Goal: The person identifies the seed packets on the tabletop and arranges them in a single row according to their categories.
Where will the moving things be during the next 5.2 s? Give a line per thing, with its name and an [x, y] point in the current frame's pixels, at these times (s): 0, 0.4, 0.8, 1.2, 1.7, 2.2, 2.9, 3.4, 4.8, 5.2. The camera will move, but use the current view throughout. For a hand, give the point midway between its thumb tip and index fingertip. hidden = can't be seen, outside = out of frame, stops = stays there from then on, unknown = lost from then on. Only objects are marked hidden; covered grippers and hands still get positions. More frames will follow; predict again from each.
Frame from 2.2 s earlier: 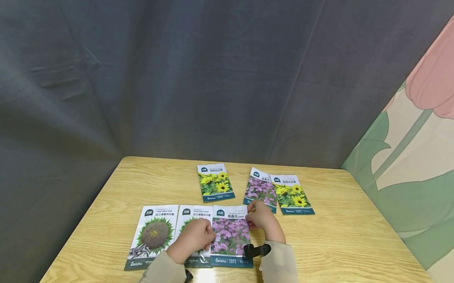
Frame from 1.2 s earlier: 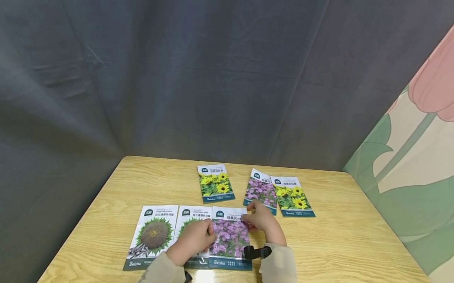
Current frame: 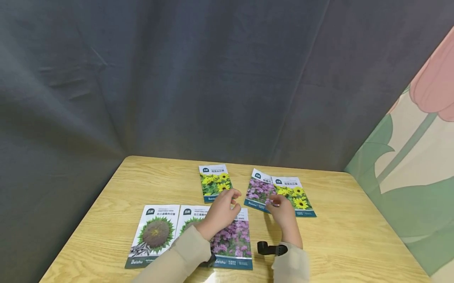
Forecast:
purple flower seed packet: [261, 190] [262, 190] [262, 190] [262, 190] [260, 191] [258, 192] [255, 192] [252, 194] [261, 215] [265, 222]
left hand: [245, 200] [247, 193] [251, 192] [253, 192] [250, 194] [249, 196] [245, 200] [242, 203] [251, 224] [256, 232]
right hand: [274, 201] [279, 203] [279, 203] [279, 204] [280, 205] [279, 206] [276, 205] [273, 206] [282, 208] [285, 214]

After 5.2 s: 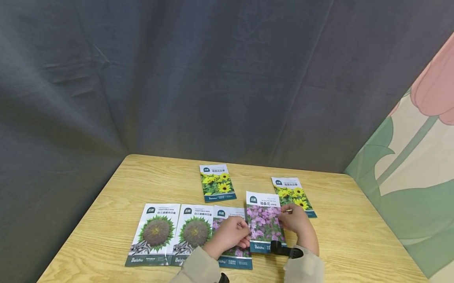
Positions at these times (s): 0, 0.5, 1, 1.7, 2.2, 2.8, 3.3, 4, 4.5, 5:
purple flower seed packet: [265, 222] [266, 226] [266, 234] [263, 238] [262, 239] [262, 238] [263, 239] [253, 241] stops
left hand: [256, 232] [256, 237] [256, 243] [254, 248] [253, 249] [253, 248] [255, 248] [246, 218] [225, 194] [209, 186]
right hand: [285, 214] [286, 219] [287, 225] [286, 229] [286, 231] [287, 231] [285, 226] [269, 208] [257, 198] [244, 191]

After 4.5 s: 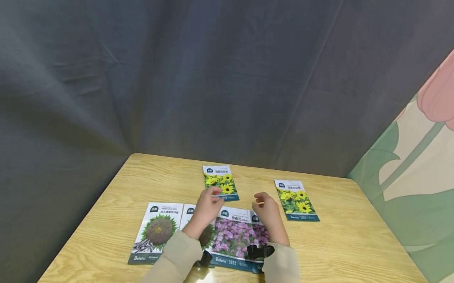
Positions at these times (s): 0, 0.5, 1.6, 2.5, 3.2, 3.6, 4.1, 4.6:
yellow sunflower seed packet: [220, 182] [220, 182] [219, 183] [222, 178] [229, 175] [235, 175] [247, 182] [261, 194]
left hand: [228, 195] [212, 187] [213, 188] [217, 187] [219, 185] [224, 186] [236, 193] [249, 204]
right hand: [260, 200] [247, 193] [240, 192] [240, 192] [246, 188] [255, 187] [269, 194] [283, 198]

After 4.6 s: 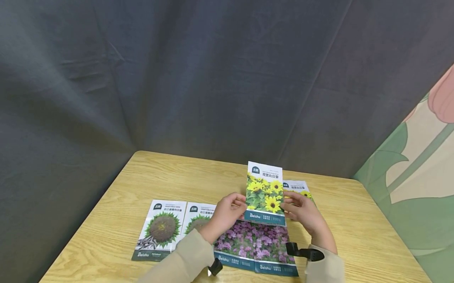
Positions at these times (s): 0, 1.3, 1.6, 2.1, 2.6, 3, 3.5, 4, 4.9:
yellow sunflower seed packet: [265, 193] [294, 224] [296, 229] [301, 235] [304, 241] [304, 244] [301, 247] stops
left hand: [252, 203] [283, 237] [285, 243] [289, 248] [296, 254] [297, 257] [296, 261] [295, 258] [294, 257]
right hand: [287, 198] [316, 213] [317, 215] [322, 221] [324, 227] [323, 231] stops

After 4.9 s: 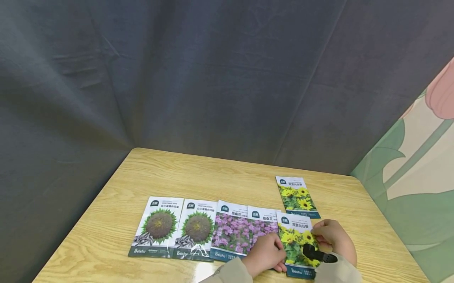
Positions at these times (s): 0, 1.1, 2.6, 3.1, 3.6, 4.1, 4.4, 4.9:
yellow sunflower seed packet: [297, 197] [297, 197] [297, 197] [296, 194] [295, 191] [291, 189] stops
left hand: [290, 253] [289, 237] [279, 196] [275, 197] [278, 198] [283, 195] [281, 191] [276, 193]
right hand: [318, 231] [317, 226] [325, 208] [314, 203] [308, 202] [309, 198] [309, 194] [308, 193]

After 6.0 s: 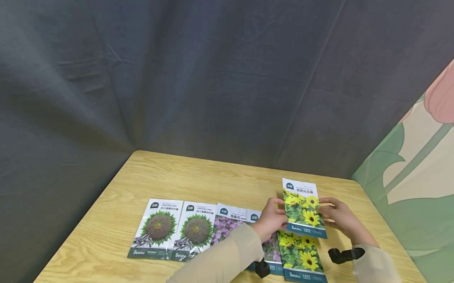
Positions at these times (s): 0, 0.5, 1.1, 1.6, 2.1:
yellow sunflower seed packet: [303, 208] [312, 222] [317, 234] [323, 241] [328, 249]
left hand: [292, 211] [300, 225] [308, 241] [314, 249] [322, 257]
right hand: [323, 204] [332, 211] [337, 224] [341, 230] [347, 235]

